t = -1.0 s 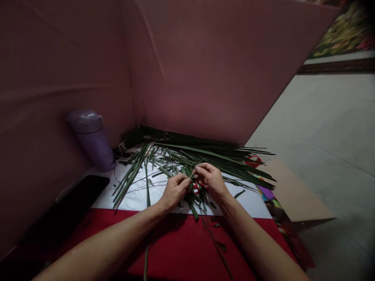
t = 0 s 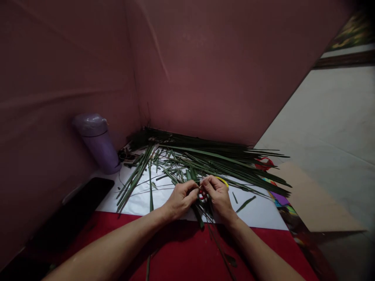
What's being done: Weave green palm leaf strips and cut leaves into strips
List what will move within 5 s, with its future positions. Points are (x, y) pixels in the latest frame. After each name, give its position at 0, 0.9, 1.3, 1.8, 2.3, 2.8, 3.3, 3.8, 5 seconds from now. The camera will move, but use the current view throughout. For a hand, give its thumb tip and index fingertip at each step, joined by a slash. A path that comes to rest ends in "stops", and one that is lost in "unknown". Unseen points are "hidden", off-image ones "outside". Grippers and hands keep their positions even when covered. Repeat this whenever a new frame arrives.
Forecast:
woven green palm leaf piece: (193, 181) (193, 182) (195, 172) (206, 169) (192, 190) (192, 194) (193, 195) (194, 196) (196, 200)
short thin palm leaf rib: (199, 187) (198, 180) (198, 174) (198, 178) (198, 183) stops
left hand: (198, 191)/(198, 198) (187, 184)/(192, 183) (191, 182)/(194, 185) (187, 188)/(195, 187) (195, 182)/(195, 178) (195, 186)/(194, 185) (196, 186)/(196, 186) (196, 189)/(198, 188) (200, 187)/(194, 194)
right hand: (203, 180)/(203, 185) (204, 177)/(201, 183) (205, 179)/(200, 180) (213, 178)/(209, 181) (202, 189)/(197, 191) (205, 186)/(203, 185) (203, 189)/(199, 186) (204, 186)/(202, 183) (202, 187)/(201, 195)

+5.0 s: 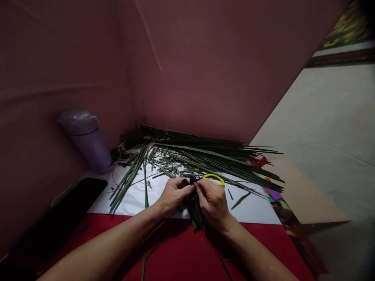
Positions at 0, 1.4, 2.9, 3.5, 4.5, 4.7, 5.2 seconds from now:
left hand: (195, 185)/(190, 193) (195, 185)/(191, 192) (194, 187)/(188, 189) (194, 187)/(191, 186) (192, 185)/(191, 182) stops
right hand: (198, 185)/(197, 193) (198, 182)/(195, 187) (195, 183)/(197, 190) (198, 179)/(197, 184) (201, 183)/(196, 182) (199, 186)/(194, 185) (197, 189)/(192, 190)

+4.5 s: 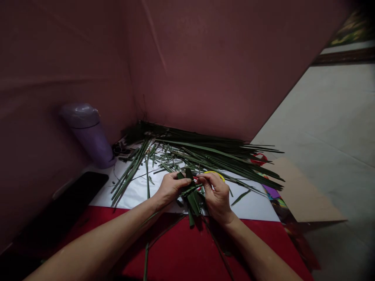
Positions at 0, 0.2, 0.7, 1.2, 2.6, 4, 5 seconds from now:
right hand: (202, 179)/(197, 178) (200, 182)/(195, 181) (198, 185)/(193, 186) (200, 182)/(196, 183) (194, 189)/(188, 185) (194, 188)/(189, 185) (197, 180)/(194, 181)

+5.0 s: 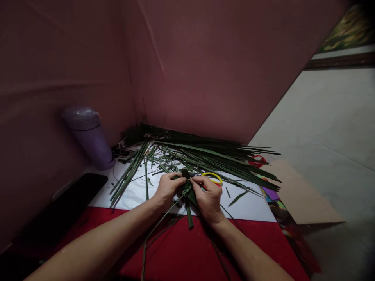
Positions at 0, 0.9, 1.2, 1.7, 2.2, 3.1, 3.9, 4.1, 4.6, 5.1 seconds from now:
right hand: (194, 180)/(191, 181) (193, 182)/(191, 183) (192, 186)/(187, 185) (191, 185)/(186, 186) (191, 185)/(186, 186) (190, 185)/(186, 187) (193, 179)/(193, 180) (194, 177)/(195, 179) stops

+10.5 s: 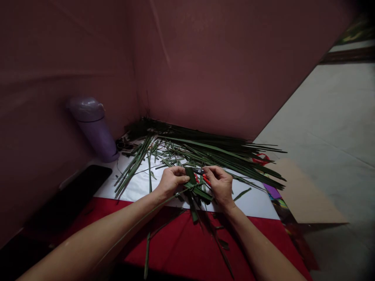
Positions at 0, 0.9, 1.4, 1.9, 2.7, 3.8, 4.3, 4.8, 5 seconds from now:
right hand: (205, 169)/(203, 171) (200, 178)/(196, 179) (199, 178)/(196, 181) (199, 177)/(198, 180) (196, 176)/(196, 180) (200, 180)/(195, 181) (197, 180)/(195, 184) stops

